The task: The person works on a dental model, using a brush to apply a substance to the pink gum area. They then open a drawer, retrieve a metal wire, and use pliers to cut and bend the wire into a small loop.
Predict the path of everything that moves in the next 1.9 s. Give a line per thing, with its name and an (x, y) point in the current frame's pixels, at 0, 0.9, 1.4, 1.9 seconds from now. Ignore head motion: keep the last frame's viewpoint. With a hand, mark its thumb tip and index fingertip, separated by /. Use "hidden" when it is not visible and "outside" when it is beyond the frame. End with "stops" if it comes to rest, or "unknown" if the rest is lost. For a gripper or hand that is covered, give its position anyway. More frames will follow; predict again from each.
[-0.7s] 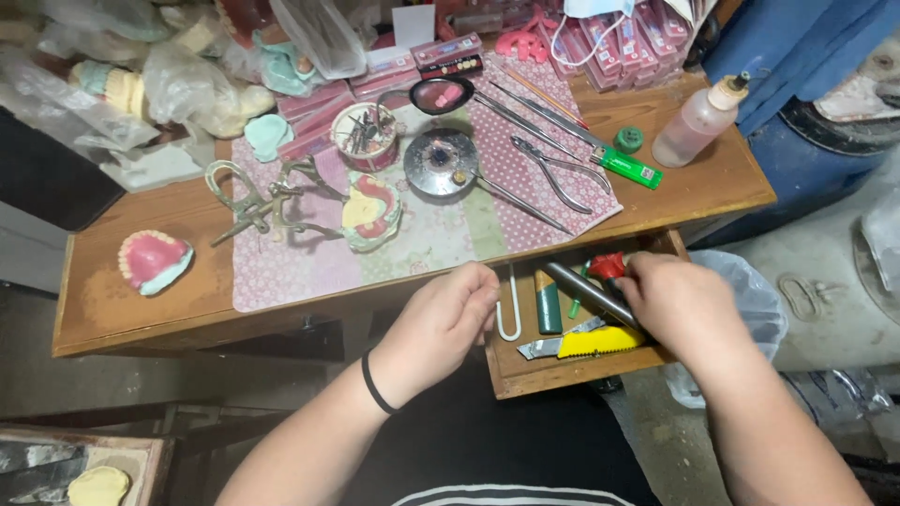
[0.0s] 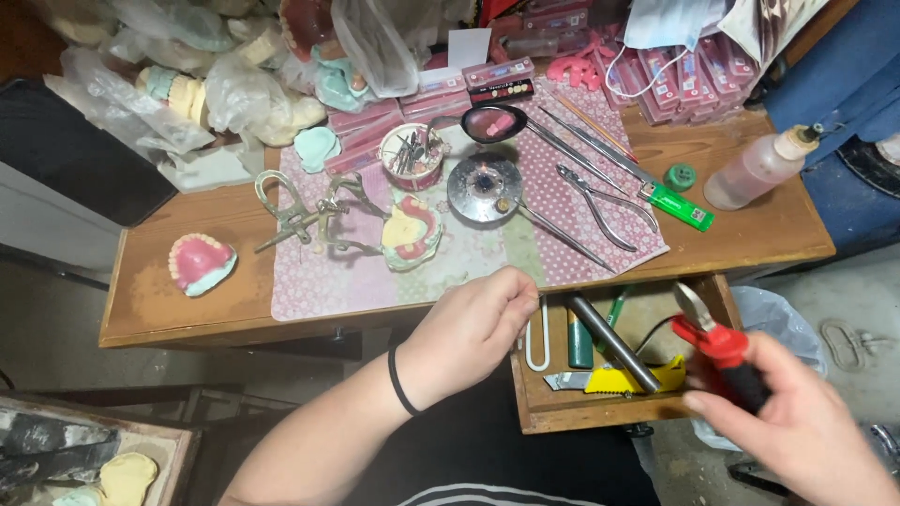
pliers with red and black handles: (717, 346) (579, 295) stops
left hand: (529, 299)/(526, 307) (524, 267)/(512, 276) stops
right hand: (690, 398)/(698, 360) (596, 341)/(563, 322) (600, 340)/(575, 326) (602, 347)/(569, 323)

